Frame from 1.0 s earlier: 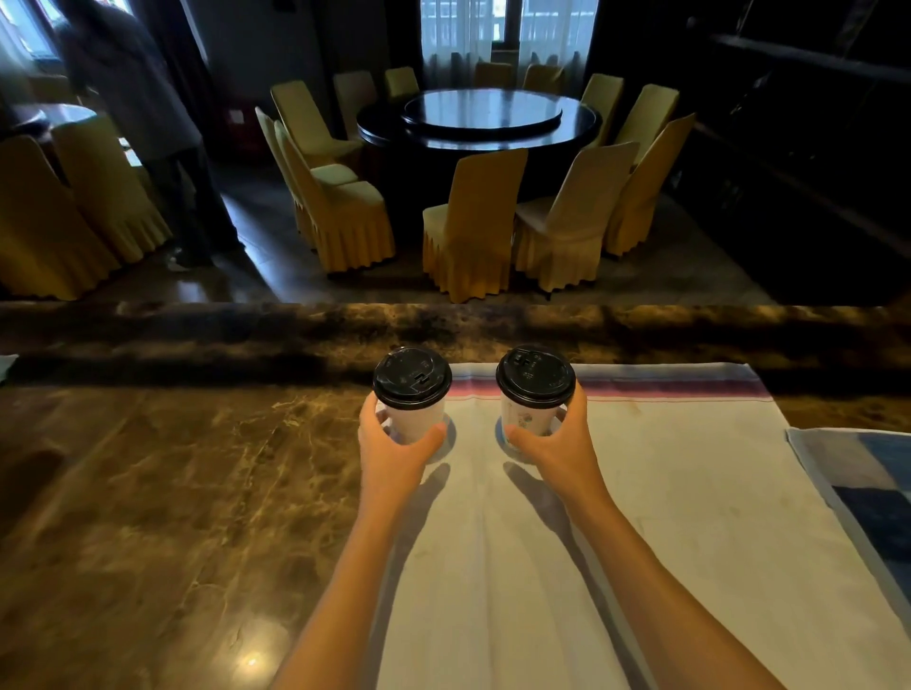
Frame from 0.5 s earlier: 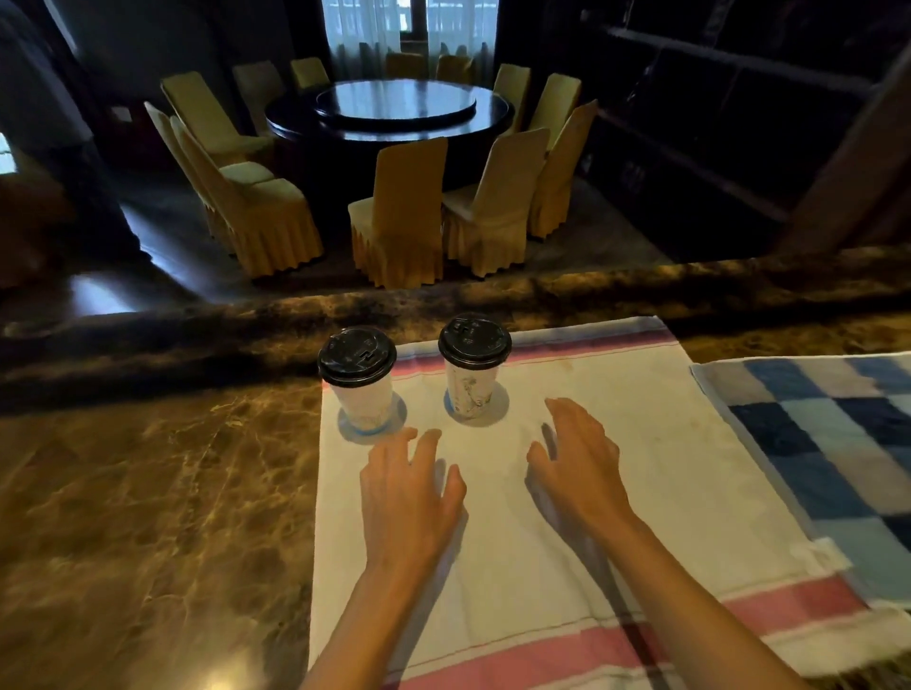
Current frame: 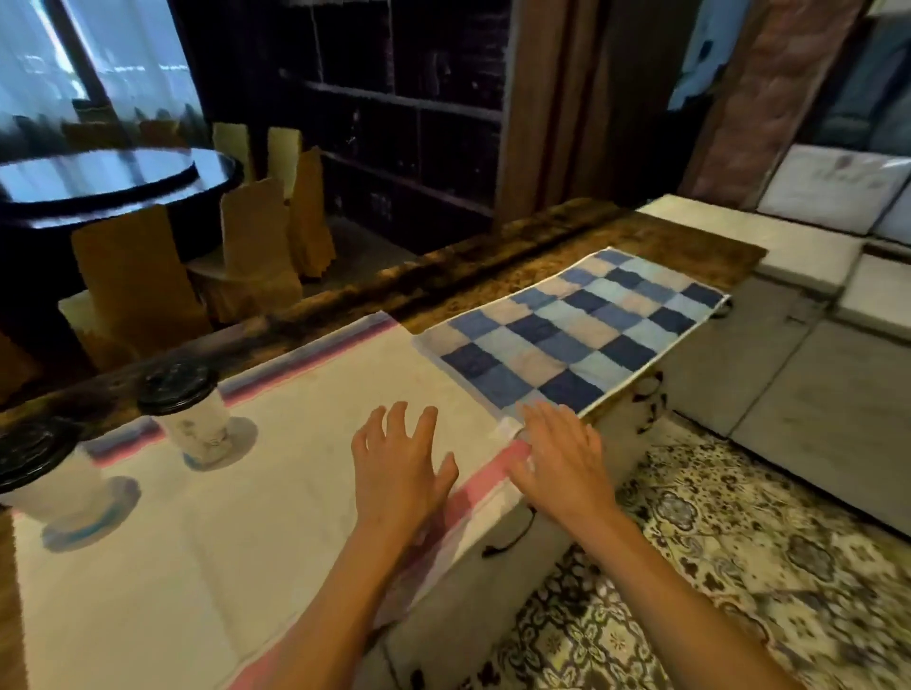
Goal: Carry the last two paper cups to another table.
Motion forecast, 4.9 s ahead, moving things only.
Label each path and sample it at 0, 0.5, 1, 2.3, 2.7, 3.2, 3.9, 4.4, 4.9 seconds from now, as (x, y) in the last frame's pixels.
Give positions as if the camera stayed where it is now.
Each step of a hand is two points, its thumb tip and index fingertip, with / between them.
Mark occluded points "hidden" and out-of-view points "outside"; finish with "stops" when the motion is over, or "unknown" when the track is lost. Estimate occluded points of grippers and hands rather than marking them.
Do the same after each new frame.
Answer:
left hand: (460, 454)/(436, 416) outside unknown
right hand: (513, 461)/(524, 411) outside unknown

